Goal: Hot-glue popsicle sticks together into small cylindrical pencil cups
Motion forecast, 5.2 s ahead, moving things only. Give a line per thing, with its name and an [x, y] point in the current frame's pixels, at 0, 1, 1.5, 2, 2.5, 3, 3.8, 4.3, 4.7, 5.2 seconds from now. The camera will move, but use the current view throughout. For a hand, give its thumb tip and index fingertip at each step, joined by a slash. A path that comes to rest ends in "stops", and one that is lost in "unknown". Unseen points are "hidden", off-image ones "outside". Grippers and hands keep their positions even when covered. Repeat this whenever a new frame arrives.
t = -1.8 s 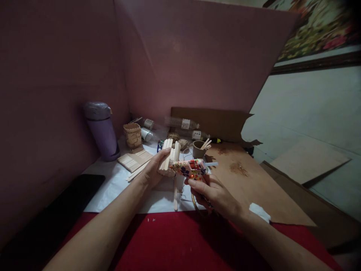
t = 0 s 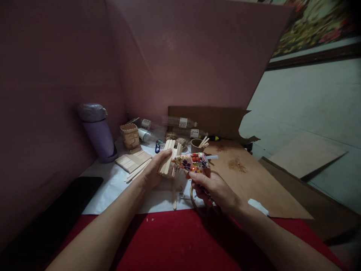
popsicle-stick cylinder cup: [170, 158] [171, 159] [172, 160] [172, 160] [172, 161] [172, 161] [171, 160] [173, 162] [172, 160] [156, 146]
floral hot glue gun: [195, 165] [197, 164] [198, 162] [200, 160] [200, 160] [201, 161] [202, 159] [204, 156] [237, 139] [223, 169]
left hand: [172, 150]/[180, 157] [173, 151]/[179, 158] [173, 151]/[179, 160] [174, 151]/[179, 159] [174, 152]/[179, 162] [175, 152]/[180, 161] [172, 151]/[180, 156] [173, 151]/[183, 158] [169, 149]/[180, 154] [149, 138]/[162, 136]
right hand: [189, 172]/[193, 183] [191, 169]/[195, 179] [192, 167]/[195, 179] [193, 166]/[196, 175] [193, 166]/[197, 175] [193, 165]/[197, 175] [194, 165]/[196, 174] [198, 159]/[200, 171] [228, 144]/[228, 153] [220, 170]/[221, 171]

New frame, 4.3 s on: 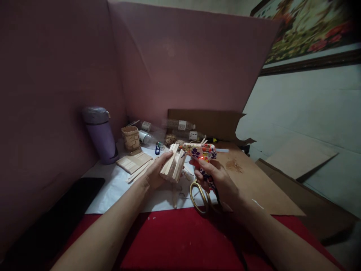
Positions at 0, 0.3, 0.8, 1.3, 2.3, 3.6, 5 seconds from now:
popsicle-stick cylinder cup: [173, 163] [172, 161] [156, 147] [153, 148] [169, 156] [170, 158] [154, 148]
floral hot glue gun: [203, 156] [233, 140] [220, 169] [231, 173] stops
wooden popsicle stick: [175, 196] [175, 196] [175, 196] [176, 183] [180, 154] [177, 157] hidden
left hand: [173, 152]/[183, 158] [169, 151]/[180, 155] [151, 139]/[162, 138] [146, 139]/[153, 138] [168, 148]/[175, 150] [175, 153]/[177, 153] [159, 144]/[158, 144]
right hand: [197, 159]/[199, 170] [224, 145]/[225, 154] [218, 170]/[219, 171] unknown

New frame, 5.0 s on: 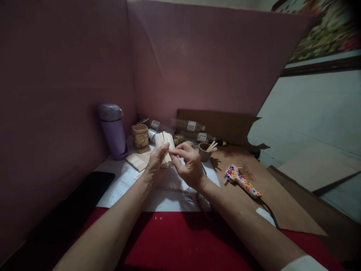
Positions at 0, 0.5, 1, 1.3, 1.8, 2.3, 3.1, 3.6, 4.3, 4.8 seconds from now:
popsicle-stick cylinder cup: [165, 148] [165, 148] [167, 148] [174, 151] [178, 155] stops
left hand: [170, 144]/[168, 144] [170, 145]/[169, 144] [173, 146]/[169, 143] [185, 160]/[174, 146] [187, 167]/[176, 145] [186, 166]/[177, 147] [187, 166]/[178, 149] [186, 166]/[177, 147] stops
right hand: [172, 154]/[166, 153] [171, 155]/[166, 155] [182, 149]/[176, 151] [199, 142]/[193, 142] [194, 143]/[189, 145] [184, 152]/[179, 152] [183, 152]/[179, 152] [185, 151]/[180, 150] [183, 152]/[182, 155] [184, 152]/[182, 151]

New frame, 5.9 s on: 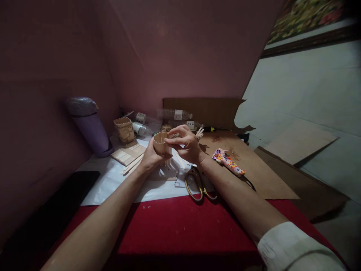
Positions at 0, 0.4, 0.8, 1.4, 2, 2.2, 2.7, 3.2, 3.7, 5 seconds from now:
popsicle-stick cylinder cup: [162, 145] [162, 144] [162, 144] [161, 144] [154, 142] [154, 143] [154, 143] [154, 143] [158, 143] [159, 144]
left hand: [172, 155]/[162, 137] [173, 154]/[163, 138] [173, 154]/[164, 138] [171, 152]/[161, 137] [159, 136]/[159, 132] [158, 136]/[158, 132] [158, 136]/[158, 132] [160, 137]/[158, 133] [151, 134]/[156, 131] [150, 134]/[160, 132]
right hand: [168, 143]/[163, 143] [168, 143]/[163, 144] [168, 142]/[162, 142] [170, 140]/[161, 135] [158, 153]/[155, 136] [159, 159]/[156, 138] [159, 159]/[155, 139] [160, 159]/[156, 140] [161, 144]/[157, 134] [161, 141]/[160, 135]

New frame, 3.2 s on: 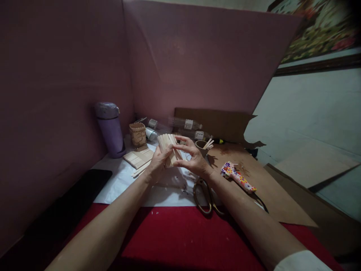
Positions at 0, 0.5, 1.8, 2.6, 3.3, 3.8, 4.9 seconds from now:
popsicle-stick cylinder cup: [168, 149] [171, 150] [171, 150] [174, 154] [173, 153] [173, 154] [175, 157]
left hand: [174, 144]/[171, 139] [166, 140]/[169, 138] [165, 140]/[173, 139] [170, 144]/[178, 146] [170, 142]/[175, 146] [171, 143]/[172, 145] [178, 146]/[177, 146]
right hand: [173, 165]/[170, 147] [175, 151]/[170, 140] [174, 148]/[173, 142] [177, 144]/[177, 144] [181, 145]/[180, 146] [179, 148]/[178, 151] [183, 142]/[178, 139]

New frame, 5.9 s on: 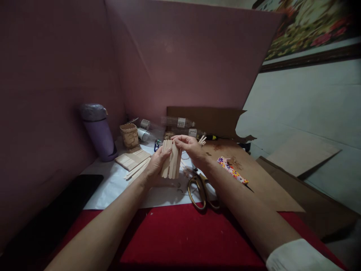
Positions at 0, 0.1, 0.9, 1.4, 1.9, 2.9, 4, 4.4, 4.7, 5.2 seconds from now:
popsicle-stick cylinder cup: [171, 159] [171, 159] [169, 155] [165, 156] [167, 156] [168, 155] [164, 152] [160, 152] [160, 151] [161, 145]
left hand: [173, 147]/[173, 146] [173, 147]/[173, 146] [170, 144]/[169, 142] [165, 144]/[156, 139] [161, 143]/[158, 140] [162, 141]/[159, 147] [157, 143]/[152, 145] [151, 146]/[148, 146] [151, 146]/[148, 146] [159, 140]/[152, 139]
right hand: [172, 139]/[172, 142] [173, 140]/[172, 142] [169, 142]/[173, 137] [162, 156]/[164, 142] [165, 154]/[165, 145] [164, 159]/[164, 144] [164, 154]/[163, 150] [167, 149]/[164, 152] [168, 150]/[166, 151] [169, 151]/[168, 146]

